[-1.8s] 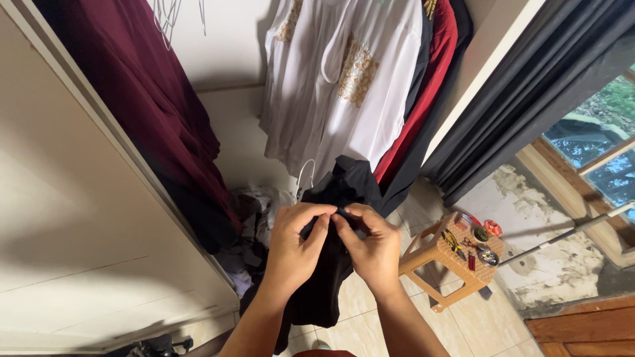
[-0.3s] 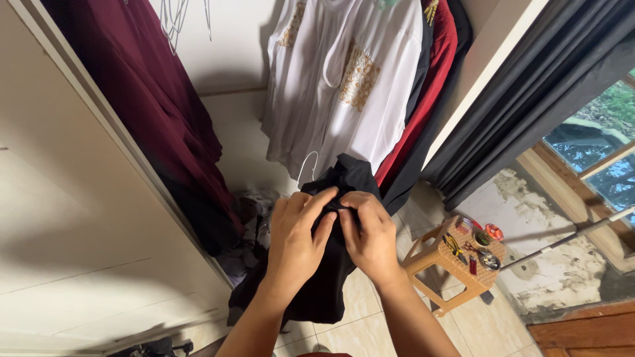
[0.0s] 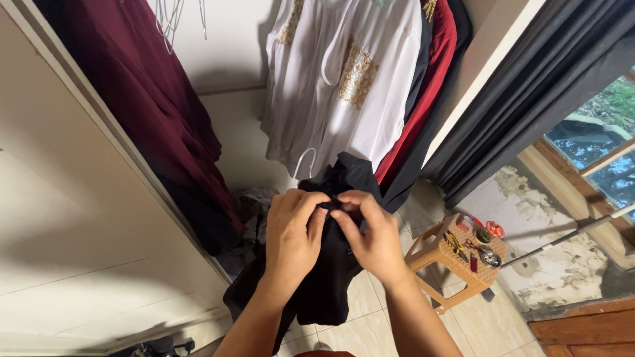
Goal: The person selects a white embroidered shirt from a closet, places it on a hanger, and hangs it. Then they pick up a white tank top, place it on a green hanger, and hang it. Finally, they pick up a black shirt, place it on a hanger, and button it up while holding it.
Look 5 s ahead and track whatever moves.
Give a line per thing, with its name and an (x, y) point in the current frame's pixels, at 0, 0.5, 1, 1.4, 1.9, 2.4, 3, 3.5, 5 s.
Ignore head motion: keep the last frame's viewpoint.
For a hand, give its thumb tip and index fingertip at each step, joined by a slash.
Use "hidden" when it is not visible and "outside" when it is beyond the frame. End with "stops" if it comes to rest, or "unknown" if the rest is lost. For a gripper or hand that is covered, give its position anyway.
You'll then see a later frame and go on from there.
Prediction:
white wire hanger: (296, 178) (297, 176) (300, 177) (299, 177) (298, 181) (304, 188) (308, 189) (301, 186) (302, 185)
left hand: (325, 210)/(326, 198) (317, 204)/(318, 192) (318, 205)/(320, 193) (317, 205)/(321, 195) (325, 205)/(320, 194) (343, 223)/(339, 207) (335, 217)/(341, 207) (334, 214)/(330, 208) (331, 214)/(327, 210)
right hand: (335, 214)/(344, 200) (358, 219)/(359, 220) (358, 228)/(349, 224) (344, 243)/(352, 245) (374, 206)/(368, 205) (364, 200)/(358, 201) (355, 199)/(351, 201) (351, 219)/(346, 192) (343, 221)/(345, 213)

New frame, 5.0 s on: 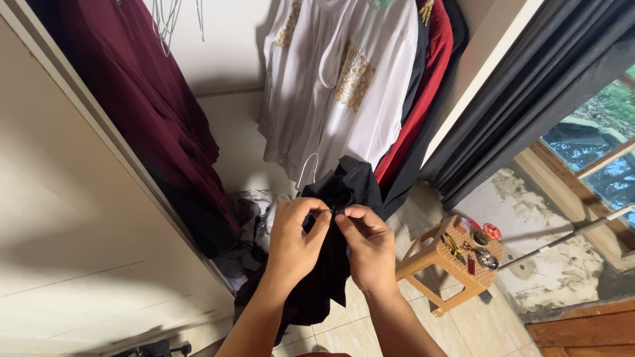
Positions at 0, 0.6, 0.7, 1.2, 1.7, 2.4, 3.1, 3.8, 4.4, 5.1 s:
black button-up shirt: (327, 253) (327, 253) (327, 252) (325, 254) (325, 257) (325, 259) (307, 241) (325, 236) (315, 253) (336, 249)
white wire hanger: (300, 185) (299, 186) (299, 187) (298, 187) (295, 185) (301, 187) (285, 160) (307, 173) (308, 178) (328, 176)
left hand: (329, 214)/(325, 210) (329, 213)/(325, 209) (328, 214)/(325, 210) (327, 212)/(327, 206) (328, 215)/(325, 208) (330, 214)/(329, 203) (282, 186)/(276, 180) (302, 185)/(300, 162) (304, 185)/(302, 172) (326, 183)/(327, 174)
right hand: (341, 221)/(344, 213) (338, 223)/(340, 215) (337, 223)/(340, 215) (332, 219)/(336, 209) (337, 219)/(340, 209) (341, 217)/(340, 210) (318, 304)/(317, 284) (386, 192)/(373, 191) (374, 203)/(380, 196) (383, 205)/(387, 179)

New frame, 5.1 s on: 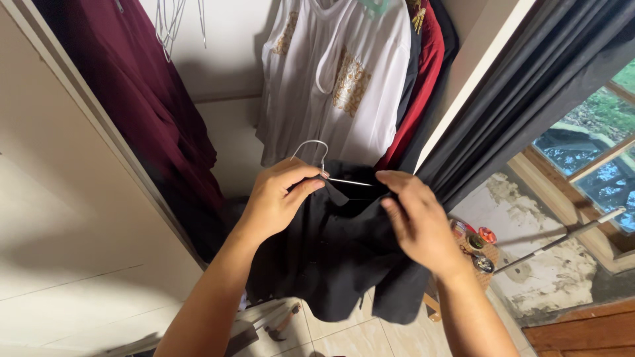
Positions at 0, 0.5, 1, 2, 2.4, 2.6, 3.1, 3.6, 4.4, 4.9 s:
black button-up shirt: (332, 246) (329, 238) (329, 244) (353, 216) (343, 210) (344, 209) (346, 207) (342, 221) (341, 207) (335, 199)
white wire hanger: (323, 176) (320, 167) (334, 175) (401, 121) (371, 120) (366, 116) (376, 122) (369, 128) (380, 108) (380, 106)
left hand: (321, 182)/(322, 174) (313, 171)/(314, 164) (327, 182)/(330, 169) (262, 161)/(259, 150) (303, 148)/(296, 139) (326, 137)/(316, 139) (333, 138)/(327, 127) (339, 123)/(304, 155) (349, 105)/(343, 103) (326, 121)/(319, 116)
right hand: (378, 202)/(381, 177) (404, 209)/(404, 189) (374, 202)/(374, 190) (446, 153)/(451, 147) (417, 144)/(418, 138) (413, 140)/(414, 133) (402, 140)/(391, 121) (368, 130)/(369, 128) (390, 102)/(398, 107) (401, 108)/(411, 96)

